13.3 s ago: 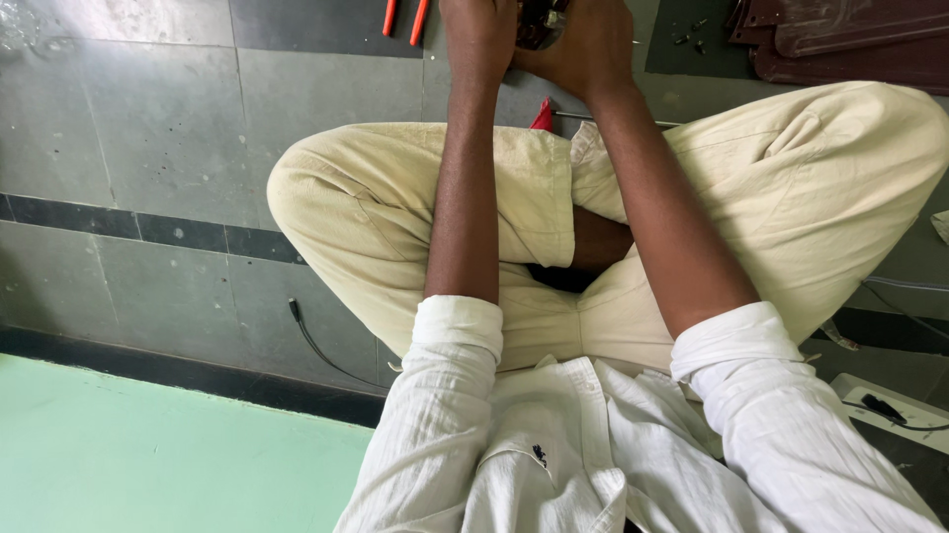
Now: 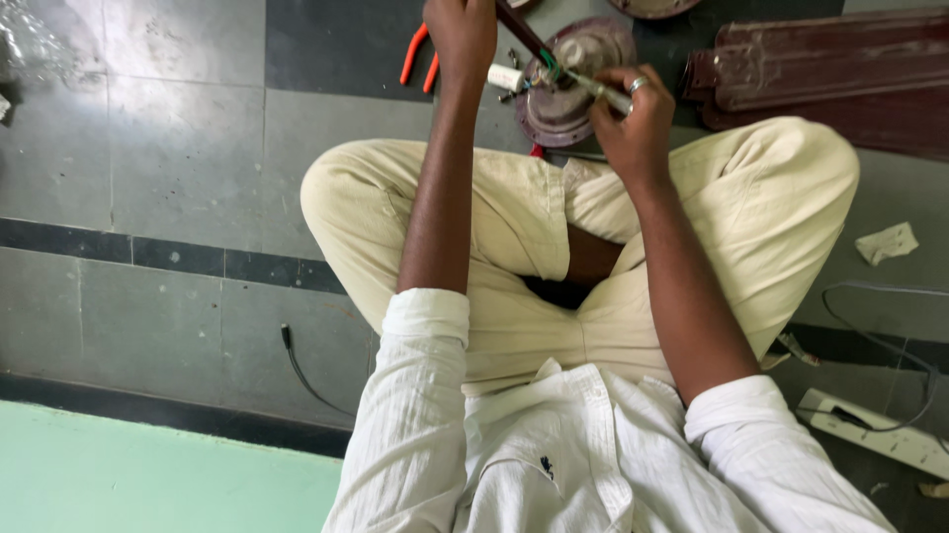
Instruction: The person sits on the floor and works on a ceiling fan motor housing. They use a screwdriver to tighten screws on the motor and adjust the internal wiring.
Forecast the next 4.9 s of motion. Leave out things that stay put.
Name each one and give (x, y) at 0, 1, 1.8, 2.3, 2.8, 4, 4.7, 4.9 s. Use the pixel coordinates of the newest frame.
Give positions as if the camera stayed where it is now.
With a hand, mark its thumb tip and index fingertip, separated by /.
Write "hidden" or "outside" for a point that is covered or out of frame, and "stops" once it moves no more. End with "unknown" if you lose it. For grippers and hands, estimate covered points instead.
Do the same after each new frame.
maroon fan motor housing with downrod: (572, 83) (570, 42) (566, 30) (569, 32) (569, 32) (566, 27) (567, 15) (566, 12)
clear-handled tester screwdriver: (602, 92) (586, 68) (576, 56) (579, 44) (577, 40) (577, 37) (567, 29) (561, 27)
left hand: outside outside/(422, 30) (468, 56)/(410, 53) (470, 54)/(411, 51) (470, 55)/(412, 53) (472, 54)/(418, 48) (475, 45)/(422, 42) (475, 44)/(422, 40)
right hand: (604, 99)/(603, 78) (584, 76)/(579, 56) (571, 60)/(582, 56) (573, 46)/(592, 44) (568, 51)/(607, 51) (572, 39)/(592, 49) (569, 33)/(590, 52) (564, 31)/(598, 40)

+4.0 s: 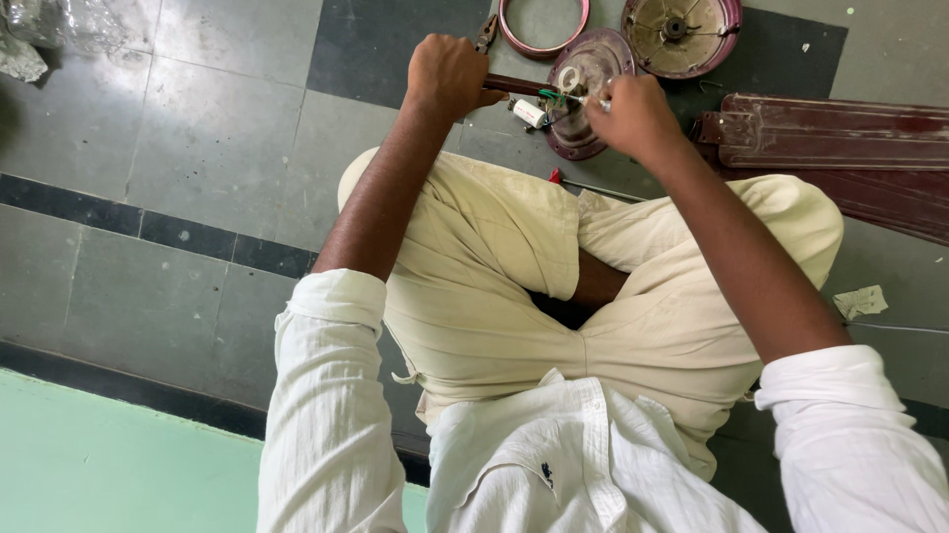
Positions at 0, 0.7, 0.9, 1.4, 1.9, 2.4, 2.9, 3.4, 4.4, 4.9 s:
clear-handled tester screwdriver: (593, 102) (583, 97) (578, 94) (581, 94) (587, 89) (614, 91) (597, 93) (619, 88) (610, 88) (610, 86)
right hand: (590, 103)/(605, 113) (585, 100)/(601, 118) (581, 97)/(608, 109) (581, 99)/(610, 112) (597, 85)/(605, 70) (602, 89)/(625, 72) (601, 97)/(596, 86) (623, 87)/(644, 72) (619, 94)/(639, 63) (621, 92)/(639, 63)

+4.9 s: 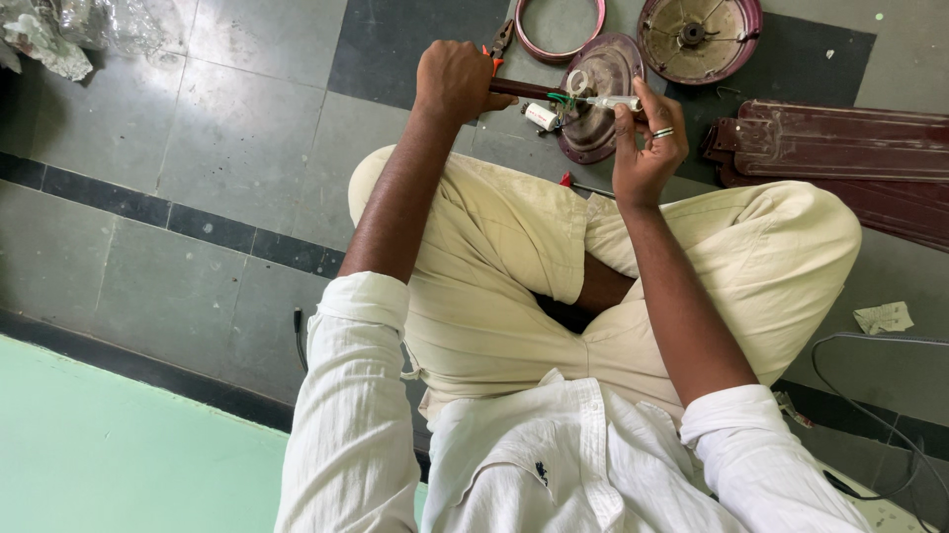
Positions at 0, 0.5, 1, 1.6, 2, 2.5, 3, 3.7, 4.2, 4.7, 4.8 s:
right hand: (621, 107)/(639, 79) (626, 107)/(641, 82) (633, 108)/(648, 83) (625, 108)/(640, 92) (636, 106)/(654, 87) (637, 105)/(653, 89) (638, 106)/(657, 92) stops

